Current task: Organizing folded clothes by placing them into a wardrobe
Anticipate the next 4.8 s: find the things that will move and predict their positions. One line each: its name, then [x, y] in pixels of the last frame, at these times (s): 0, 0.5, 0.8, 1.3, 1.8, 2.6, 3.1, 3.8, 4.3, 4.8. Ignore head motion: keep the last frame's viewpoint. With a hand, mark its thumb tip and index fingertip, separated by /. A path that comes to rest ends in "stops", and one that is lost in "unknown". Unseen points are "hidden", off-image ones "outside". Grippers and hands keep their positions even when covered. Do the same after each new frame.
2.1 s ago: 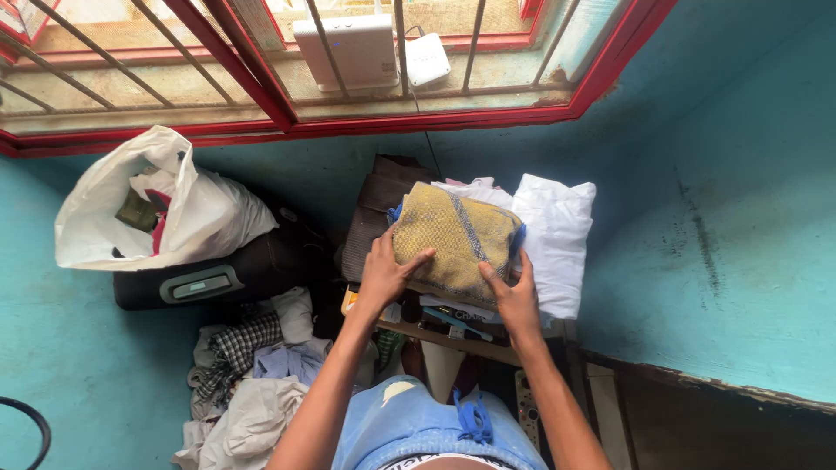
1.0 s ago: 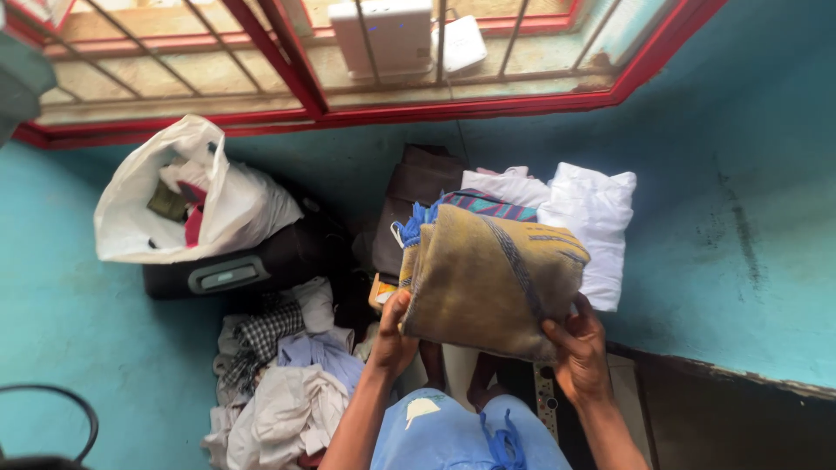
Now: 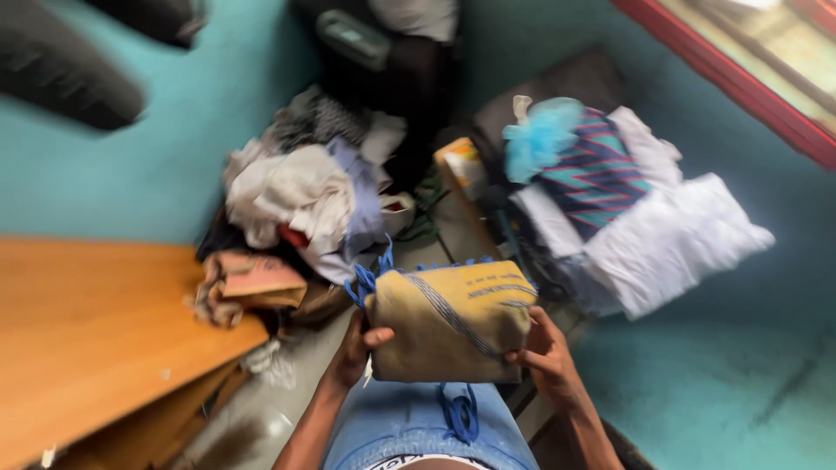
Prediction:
folded yellow and blue towels: [449, 322] [259, 433] outside outside outside [158, 469] [125, 318] [121, 279] [75, 356] [75, 356]
left hand: [389, 332]/[403, 303] [255, 398]/[276, 377] outside/[217, 464] outside outside [187, 468]/[194, 463] [202, 383]/[177, 383] [211, 382]/[183, 381] [224, 417]/[211, 415] outside
right hand: [510, 359]/[518, 317] [298, 390]/[322, 339] [231, 431]/[277, 367] outside/[185, 463] outside/[190, 467] [202, 421]/[204, 408] [142, 321]/[144, 308] [151, 287]/[152, 276] [171, 393]/[180, 383] outside

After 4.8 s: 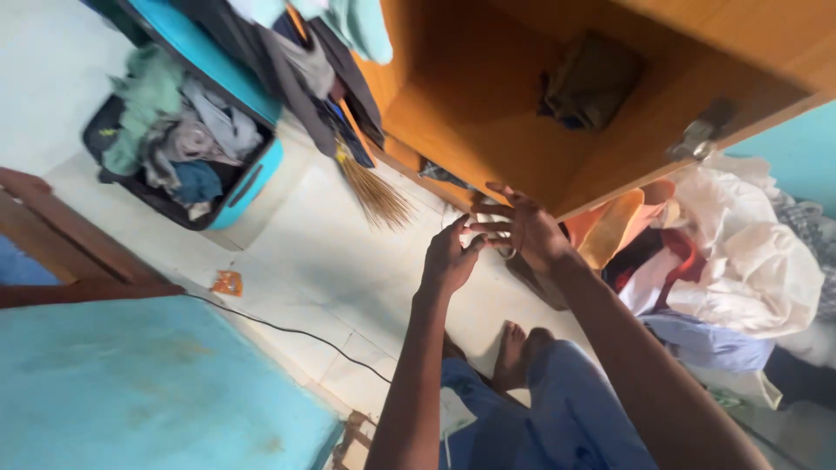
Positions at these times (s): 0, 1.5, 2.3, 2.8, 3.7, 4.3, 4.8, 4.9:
left hand: [485, 239]/[469, 218] outside outside outside outside outside outside outside
right hand: [507, 188]/[486, 183] outside outside outside outside outside outside outside

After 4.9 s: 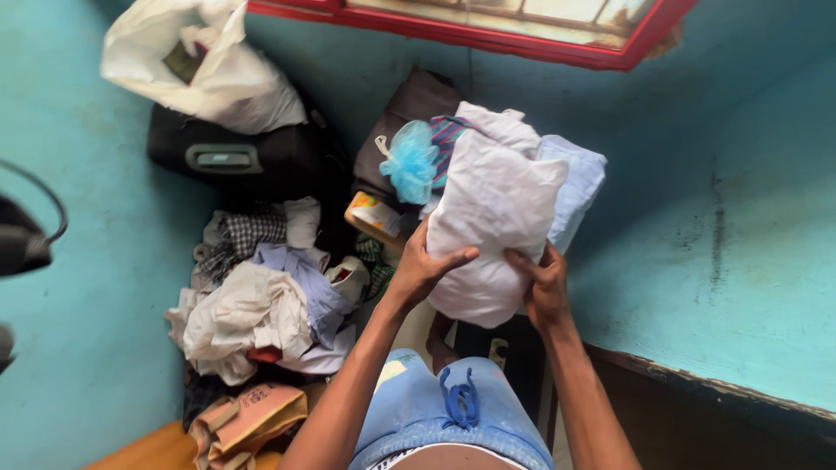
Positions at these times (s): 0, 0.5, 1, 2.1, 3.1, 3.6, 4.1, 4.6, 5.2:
folded white garment: [492, 227] [399, 375] outside outside outside outside outside stops
left hand: [481, 258]/[459, 210] [380, 415]/[371, 398] outside outside outside outside outside outside outside
right hand: [504, 253]/[516, 231] [412, 401]/[420, 364] outside outside outside outside outside outside outside

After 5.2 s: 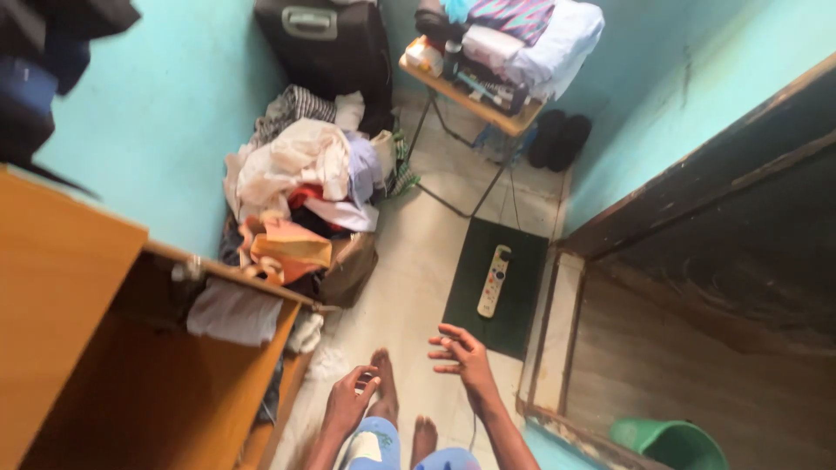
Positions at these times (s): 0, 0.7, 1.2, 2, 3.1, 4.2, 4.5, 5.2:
folded purple and teal patterned cloth: [509, 17] [509, 17] [509, 17] [509, 17] [537, 15] [438, 26] [411, 71] [368, 191]
blue mesh bath sponge: [456, 8] [456, 8] [456, 8] [456, 8] outside stops
left hand: [377, 380]/[378, 373] [385, 184]/[385, 184] [435, 95]/[434, 94] outside outside outside [410, 28]/[405, 46] [363, 157]/[356, 174]
right hand: [444, 341]/[439, 328] [422, 175]/[420, 174] [486, 50]/[485, 45] outside outside outside [423, 24]/[417, 26] [361, 164]/[365, 166]

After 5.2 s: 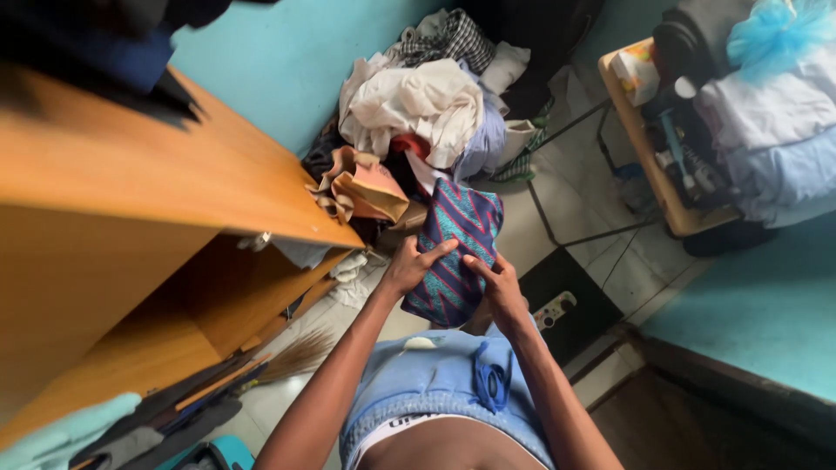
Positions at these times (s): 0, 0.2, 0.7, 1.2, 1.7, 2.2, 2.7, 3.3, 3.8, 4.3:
folded purple and teal patterned cloth: [453, 252] [427, 291] [375, 375] [319, 433] [290, 389] [295, 314] [278, 294] [273, 280] [269, 263] [240, 246]
left hand: [464, 247]/[449, 241] [431, 293]/[424, 289] [376, 380]/[370, 377] [314, 440]/[313, 417] [285, 391]/[287, 378] [284, 314]/[285, 309] [270, 294]/[269, 292] [270, 293]/[245, 285] [283, 282]/[276, 270] [255, 273]/[253, 263]
right hand: [456, 257]/[460, 252] [424, 299]/[432, 291] [366, 393]/[377, 376] [308, 452]/[318, 436] [297, 398]/[312, 379] [304, 338]/[330, 329] [294, 313]/[299, 308] [283, 300]/[286, 291] [283, 284]/[286, 272] [271, 285]/[267, 280]

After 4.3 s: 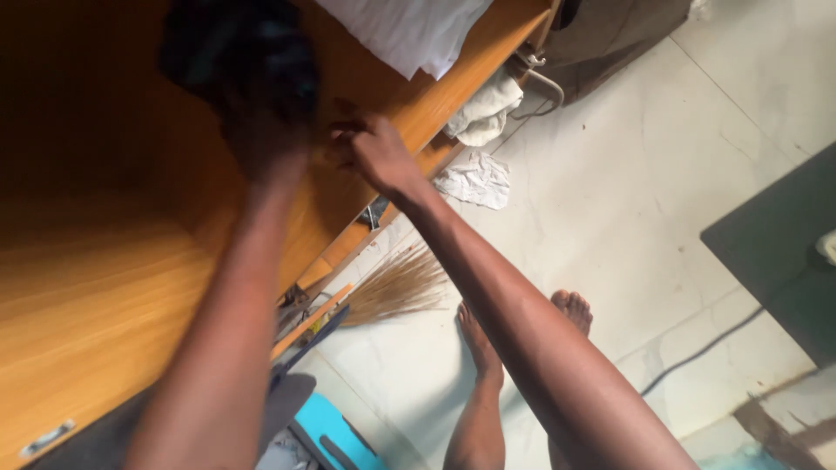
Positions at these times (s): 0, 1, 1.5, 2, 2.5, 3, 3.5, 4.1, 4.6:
folded purple and teal patterned cloth: [239, 55] outside outside outside outside hidden hidden hidden hidden
left hand: [288, 127]/[281, 101] [410, 186]/[394, 122] outside unknown
right hand: [328, 138]/[318, 133] [496, 223]/[469, 185] unknown

